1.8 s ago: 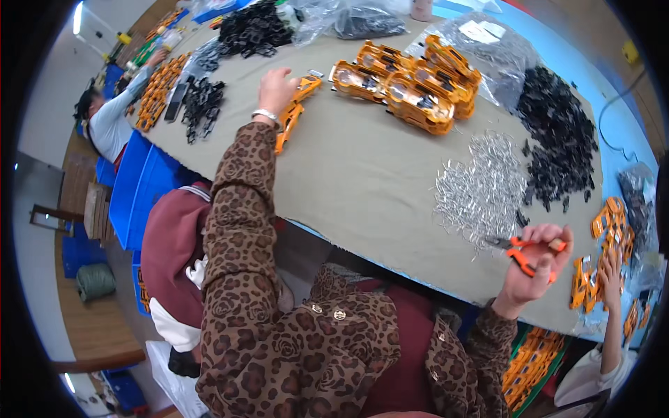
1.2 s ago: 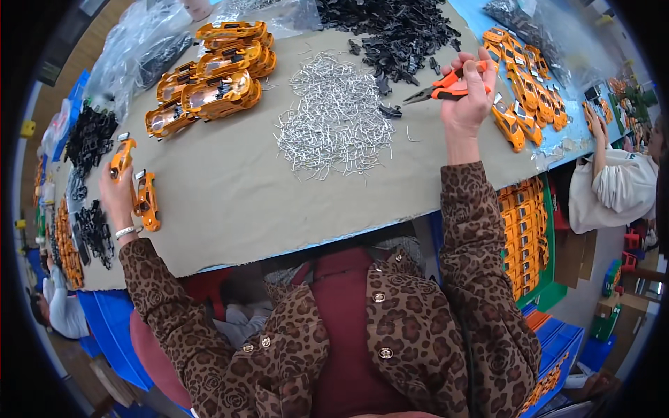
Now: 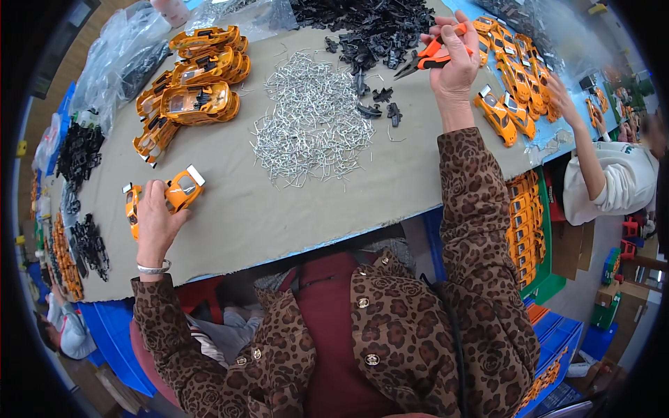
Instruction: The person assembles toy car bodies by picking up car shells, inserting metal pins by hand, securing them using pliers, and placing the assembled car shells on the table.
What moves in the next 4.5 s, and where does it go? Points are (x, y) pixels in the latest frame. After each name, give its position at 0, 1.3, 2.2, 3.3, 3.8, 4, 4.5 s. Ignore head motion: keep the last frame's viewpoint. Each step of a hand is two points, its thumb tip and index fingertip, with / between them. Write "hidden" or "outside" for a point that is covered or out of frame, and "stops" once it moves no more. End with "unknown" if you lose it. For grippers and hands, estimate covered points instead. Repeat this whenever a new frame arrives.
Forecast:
orange-handled pliers: (426, 60) (423, 76) (428, 76) (239, 204) (237, 211) (231, 195) (259, 191)
orange toy car shell: (183, 189) (199, 177) (194, 178) (194, 181) (189, 174) (184, 181) (186, 200)
orange toy car shell: hidden (190, 222) (169, 191) (212, 173) (209, 168) (204, 178) (201, 186)
small black plastic part: hidden (387, 100) (389, 97) hidden (327, 158) (325, 156) (321, 152)
left hand: (179, 212)/(166, 192) (188, 183)/(181, 161) (162, 168)/(171, 172) (182, 185)/(193, 173) (193, 183)/(205, 165) (177, 187)/(191, 172) (170, 184)/(175, 170)
right hand: (450, 28)/(455, 12) (443, 46)/(442, 21) (459, 47)/(458, 28) (237, 198)/(211, 185) (238, 197)/(210, 189) (227, 192)/(200, 182) (231, 207)/(210, 196)

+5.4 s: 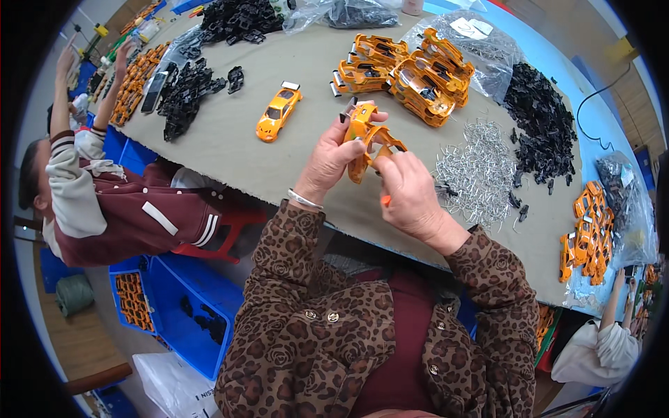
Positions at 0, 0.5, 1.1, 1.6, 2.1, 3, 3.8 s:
orange-handled pliers: (408, 195) (444, 164) (429, 201) (427, 186) (419, 189) (465, 165) (501, 194)
orange toy car shell: (360, 138) (390, 143) (387, 138) (361, 128) (364, 132) (314, 135) (388, 179)
orange toy car shell: (385, 144) (403, 154) (389, 193) (388, 161) (386, 162) (365, 127) (365, 127)
small black plastic part: (450, 191) (430, 214) (403, 243) (437, 224) (430, 228) (435, 205) (449, 197)
left hand: (361, 134)/(366, 104) (354, 135)/(364, 122) (346, 135)/(368, 119) (338, 119)/(344, 109) (357, 125)/(359, 114) (286, 118)/(333, 113) (366, 142)/(403, 151)
right hand: (389, 186)/(381, 164) (422, 170)/(416, 149) (432, 173)/(418, 141) (402, 157)/(394, 141) (396, 162)/(387, 144) (481, 118)/(475, 102) (558, 188)/(558, 163)

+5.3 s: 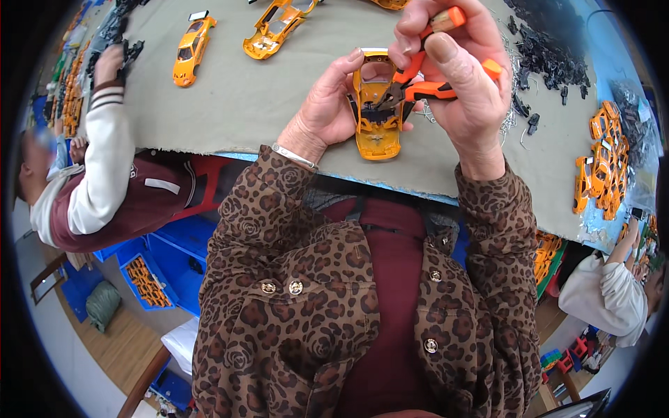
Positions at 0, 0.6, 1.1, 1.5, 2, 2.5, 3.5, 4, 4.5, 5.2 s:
orange-handled pliers: (410, 87) (412, 106) (414, 96) (411, 85) (412, 113) (398, 152) (502, 151) (493, 148) (517, 164) (578, 141)
orange toy car shell: (377, 107) (376, 105) (376, 106) (378, 106) (376, 107) (377, 109) (240, 21) outside outside outside
orange toy car shell: (280, 24) (280, 24) (280, 24) (280, 24) (280, 24) (280, 24) (280, 24) (280, 24) (278, 16) (378, 95)
small black plastic part: (376, 115) (374, 115) (375, 114) (378, 116) (369, 121) (362, 129) (245, 22) hidden hidden hidden
left hand: (348, 48)/(395, 50) (348, 52)/(393, 55) (353, 51)/(401, 58) (353, 51)/(404, 58) (351, 54)/(399, 59) (359, 51)/(411, 71) (184, 14)/outside outside (264, 18)/(259, 11) (324, 61)/(362, 59)
right hand: (450, 40)/outside (445, 78)/(446, 15) (464, 64)/(457, 0) (461, 33)/outside (453, 89)/(472, 41) (425, 172)/(457, 176) (557, 179)/(571, 120) (543, 167)/(557, 117) (571, 190)/(587, 136) (614, 155)/(624, 148)

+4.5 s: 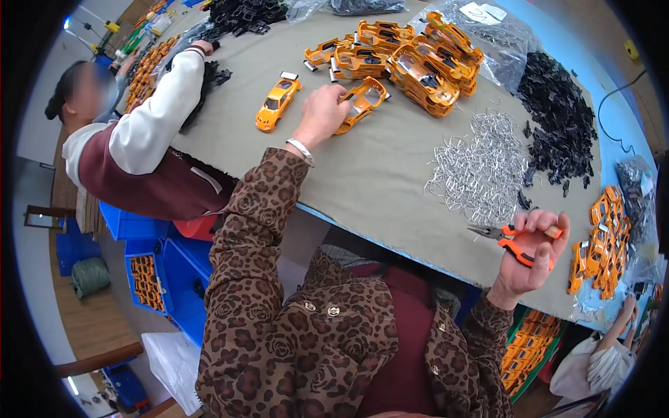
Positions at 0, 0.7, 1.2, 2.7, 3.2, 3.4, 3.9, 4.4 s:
orange-handled pliers: (508, 237) (569, 223) (587, 196) (589, 193) (524, 221) (525, 231) (510, 228) (487, 222)
orange toy car shell: (359, 103) (423, 182) (432, 187) (435, 188) (432, 187) (431, 188) (425, 185) (414, 181)
small black plastic part: hidden (570, 188) (570, 188) (563, 186) (485, 229) (483, 231) (478, 233) (462, 230)
left hand: (344, 98)/(340, 90) (386, 149)/(411, 153) (393, 136)/(427, 158) (396, 142)/(429, 161) (399, 137)/(435, 155) (397, 135)/(434, 155) (394, 134)/(434, 155) (397, 126)/(436, 153)
right hand: (548, 253)/(564, 212) (600, 228)/(611, 220) (611, 193)/(621, 194) (617, 190)/(624, 189) (553, 214)/(557, 174) (567, 222)/(571, 190) (546, 214)/(557, 186) (509, 202)/(520, 169)

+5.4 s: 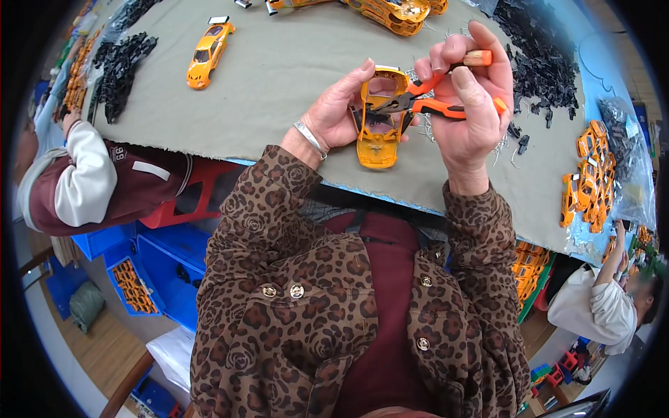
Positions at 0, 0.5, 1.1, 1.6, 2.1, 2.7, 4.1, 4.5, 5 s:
orange-handled pliers: (416, 99) (411, 98) (410, 132) (445, 159) (496, 146) (490, 148) stops
orange toy car shell: (380, 118) (380, 117) (377, 109) (337, 101) outside outside outside outside outside
small black plastic part: (377, 119) (380, 127) (373, 123) (337, 114) outside hidden hidden hidden hidden
left hand: (361, 57)/(405, 76) (361, 58)/(402, 72) (360, 50)/(404, 70) (305, 48)/(345, 65) outside outside outside outside (189, 26)/(181, 25)
right hand: (465, 78)/(471, 23) (429, 49)/(421, 4) (437, 127)/(475, 91) (482, 204)/(542, 110) (539, 156)/(551, 107) (533, 151)/(542, 105) (536, 152)/(538, 111) (533, 149)/(537, 107) (533, 148)/(542, 106)

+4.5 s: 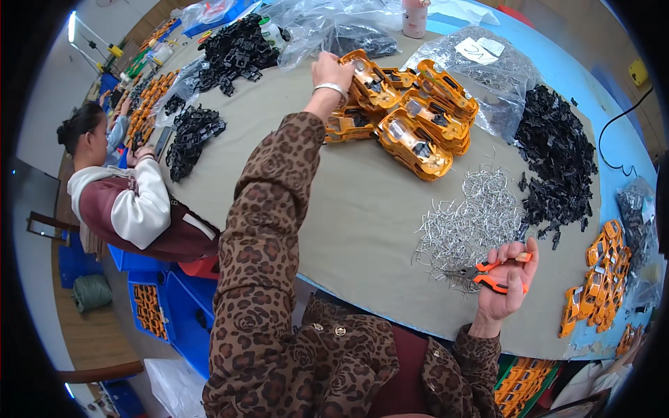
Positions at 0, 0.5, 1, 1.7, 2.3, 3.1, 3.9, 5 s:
orange-handled pliers: (482, 274) (486, 274) (548, 263) (557, 260) (551, 268) (492, 257) (439, 247) (437, 252)
orange toy car shell: (369, 82) (389, 73) (389, 73) (389, 73) (389, 73) hidden hidden hidden
orange toy car shell: (287, 153) (287, 153) (385, 238) (424, 244) (421, 245) (418, 246) stops
small black plastic part: hidden hidden (531, 269) (531, 269) (531, 269) (443, 243) (416, 246) (413, 253)
left hand: (356, 67)/(337, 60) (275, 122)/(267, 116) (371, 220)/(389, 205) (407, 204)/(432, 216) unknown
right hand: (517, 274)/(531, 237) (518, 273)/(535, 236) (574, 268)/(595, 249) (587, 258)/(596, 247) (584, 269)/(591, 254) (544, 268)/(561, 234) (469, 233)/(482, 190) (469, 234)/(474, 196)

